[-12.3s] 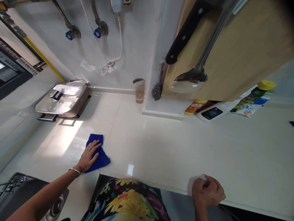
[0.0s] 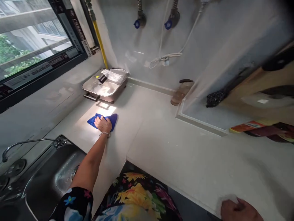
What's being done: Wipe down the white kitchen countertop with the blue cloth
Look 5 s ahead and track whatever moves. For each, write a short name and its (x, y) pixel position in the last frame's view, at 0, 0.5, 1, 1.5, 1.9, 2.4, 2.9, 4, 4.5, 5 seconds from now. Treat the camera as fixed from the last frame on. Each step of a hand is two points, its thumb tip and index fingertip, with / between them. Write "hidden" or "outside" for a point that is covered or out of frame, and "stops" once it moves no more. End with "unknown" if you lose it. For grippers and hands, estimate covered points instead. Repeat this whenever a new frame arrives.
blue cloth: (103, 122) (147, 123) (168, 152) (125, 144) (111, 128) (139, 110) (154, 101) (167, 155) (143, 131) (125, 112)
left hand: (107, 119)/(103, 117) (152, 122)/(149, 116) (172, 155)/(175, 148) (125, 145)/(130, 140) (114, 126)/(114, 121) (143, 109)/(140, 105) (159, 101)/(156, 98) (171, 157)/(176, 151) unknown

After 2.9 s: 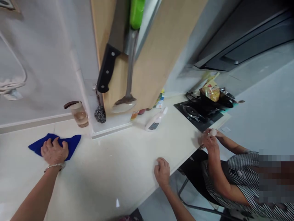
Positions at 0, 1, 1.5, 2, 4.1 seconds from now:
blue cloth: (56, 146) (108, 198) (57, 210) outside outside
left hand: (64, 142)/(57, 139) (112, 195)/(113, 182) unknown
right hand: (159, 166)/(157, 161) (160, 167)/(158, 162) (160, 168)/(158, 162) (160, 168)/(158, 162) (158, 173)/(157, 166)

